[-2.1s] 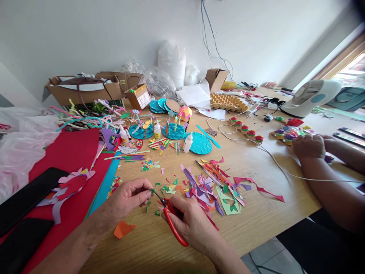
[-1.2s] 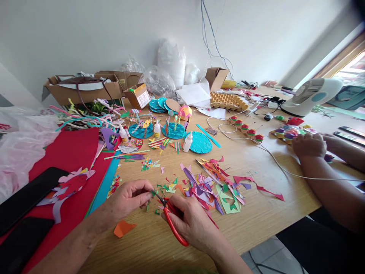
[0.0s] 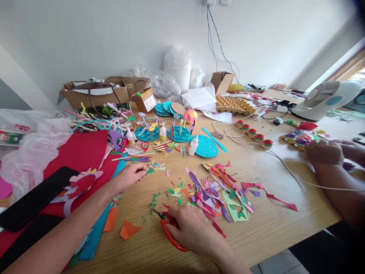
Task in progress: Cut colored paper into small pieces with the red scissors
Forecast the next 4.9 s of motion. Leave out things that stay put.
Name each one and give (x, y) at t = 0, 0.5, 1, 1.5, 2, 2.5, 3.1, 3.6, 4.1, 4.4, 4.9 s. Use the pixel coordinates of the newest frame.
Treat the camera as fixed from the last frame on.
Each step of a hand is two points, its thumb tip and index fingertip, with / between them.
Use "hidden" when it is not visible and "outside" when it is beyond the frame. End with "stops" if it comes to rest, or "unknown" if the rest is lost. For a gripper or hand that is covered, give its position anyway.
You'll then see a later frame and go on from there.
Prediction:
red-handled scissors: (167, 225) (175, 210) (202, 197) (210, 198) (207, 198) (202, 194) (192, 189) (187, 184) (183, 193) (176, 201) (175, 200)
small green paper piece: hidden hidden hidden hidden hidden hidden (178, 190) (175, 186) (166, 177) stops
left hand: (147, 173)/(145, 177) (149, 170)/(149, 173) (154, 176)/(158, 177) (177, 201)/(180, 202) (178, 197)/(179, 201) (177, 201)/(181, 204) (178, 191)/(177, 192) (173, 185)/(175, 180) (167, 178)/(167, 185) (166, 177)/(165, 185) (168, 178)/(167, 187)
right hand: (169, 222)/(173, 228) (174, 207)/(179, 216) (195, 193)/(203, 206) (198, 194)/(207, 206) (197, 192)/(204, 204) (194, 189)/(199, 200) (181, 195)/(183, 189) (179, 189)/(181, 186) (174, 193)/(181, 195) (173, 199)/(180, 205) (174, 198)/(178, 202)

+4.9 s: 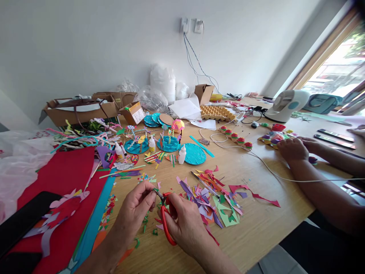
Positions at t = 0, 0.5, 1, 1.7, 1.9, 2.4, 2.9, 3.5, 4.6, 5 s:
red-handled scissors: (165, 212) (166, 216) (167, 219) (168, 221) (168, 221) (167, 224) (168, 224) (167, 223) (167, 226) (167, 226)
small green paper piece: (156, 190) (156, 192) (155, 195) (152, 197) (152, 197) (153, 201) (152, 201) (152, 200) (149, 203) (151, 203)
left hand: (156, 191)/(155, 201) (155, 193)/(155, 201) (154, 198)/(154, 205) (151, 198)/(151, 204) (150, 198)/(151, 202) (152, 201)/(152, 207) (152, 201)/(152, 206) (151, 199)/(152, 206) (149, 203)/(149, 206) (150, 204)/(150, 211)
right hand: (164, 211)/(168, 215) (165, 214)/(171, 220) (164, 218)/(173, 224) (165, 221)/(173, 226) (165, 222)/(173, 227) (163, 223)/(172, 229) stops

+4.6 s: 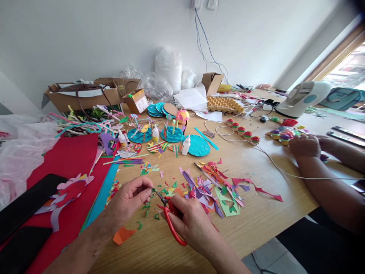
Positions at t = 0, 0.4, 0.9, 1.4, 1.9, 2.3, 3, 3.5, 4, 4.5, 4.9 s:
red-handled scissors: (169, 212) (169, 213) (169, 214) (169, 216) (166, 226) (167, 228) (174, 227) (179, 235) (179, 233) (185, 224) (192, 191)
small green paper piece: (153, 190) (154, 190) (153, 193) (151, 194) (142, 187) (143, 169) hidden hidden hidden hidden hidden
left hand: (153, 190)/(152, 193) (153, 191)/(154, 198) (153, 194)/(152, 200) (151, 194)/(150, 199) (141, 187)/(140, 192) (140, 172)/(142, 177) (158, 178)/(162, 182) (173, 184)/(177, 186) (172, 184)/(175, 184) (172, 182)/(174, 185) (171, 184)/(168, 183)
right hand: (164, 211)/(175, 218) (165, 211)/(175, 218) (164, 213)/(175, 218) (164, 215)/(175, 222) (167, 223)/(173, 229) (169, 228)/(172, 231) (177, 228)/(181, 231) (182, 236)/(184, 239) (182, 233)/(184, 236) (182, 224)/(189, 229) (176, 196)/(181, 193)

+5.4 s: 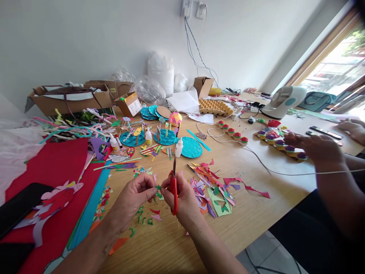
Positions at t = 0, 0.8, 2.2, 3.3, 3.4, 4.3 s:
red-handled scissors: (174, 186) (162, 207) (162, 210) (162, 216) stops
small green paper piece: (159, 191) (149, 180) (151, 185) (144, 187) (145, 189) (147, 191)
left hand: (159, 189)/(154, 189) (149, 182)/(151, 186) (152, 187)/(154, 191) (145, 188)/(150, 192) (146, 189)/(150, 194) (146, 192)/(148, 197)
right hand: (159, 192)/(164, 188) (157, 207)/(164, 211) (158, 207)/(167, 215) (156, 214)/(165, 220) (155, 214)/(165, 221) (157, 216)/(167, 223)

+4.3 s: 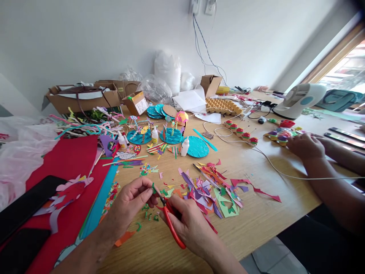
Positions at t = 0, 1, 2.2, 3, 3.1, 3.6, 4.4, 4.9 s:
red-handled scissors: (168, 213) (169, 215) (170, 218) (172, 181) (172, 180) (170, 208) stops
left hand: (153, 188)/(155, 193) (157, 194)/(157, 200) (149, 189)/(148, 194) (156, 191)/(157, 200) (158, 192)/(159, 200) (151, 186)/(153, 192) (153, 189)/(159, 193) (154, 190)/(157, 195)
right hand: (163, 212)/(173, 220) (164, 213)/(173, 220) (162, 218)/(173, 225) (159, 191)/(165, 187) (158, 190)/(166, 186) (162, 205)/(172, 210) (160, 207)/(170, 215) (161, 209)/(172, 215)

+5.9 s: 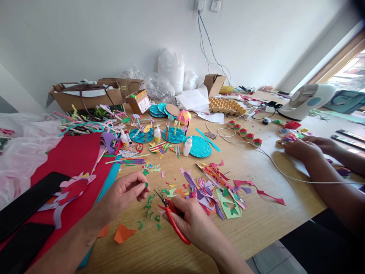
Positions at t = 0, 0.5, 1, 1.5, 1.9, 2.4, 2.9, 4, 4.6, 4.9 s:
red-handled scissors: (171, 214) (171, 222) (199, 219) (210, 215) (214, 216) (227, 197) (211, 180) (197, 175) (197, 181) (195, 183)
small green paper piece: (147, 185) (146, 167) hidden hidden hidden hidden hidden hidden hidden hidden
small green paper piece: hidden hidden hidden hidden hidden hidden hidden (182, 184) (174, 184) (174, 186)
left hand: (146, 184)/(147, 190) (144, 170)/(145, 174) (162, 187)/(166, 190) (171, 191)/(173, 191) (171, 190)/(172, 192) (185, 204)/(188, 205) (189, 200)/(193, 205) (179, 181)/(179, 184) (177, 183)/(173, 188) (176, 186)/(173, 191)
right hand: (166, 213)/(174, 222) (171, 221)/(175, 227) (187, 220)/(196, 227) (204, 216)/(204, 223) (209, 214)/(208, 223) (216, 192)/(219, 202) (201, 175)/(206, 182) (184, 182)/(189, 178) (185, 184)/(188, 182) (185, 188)/(188, 186)

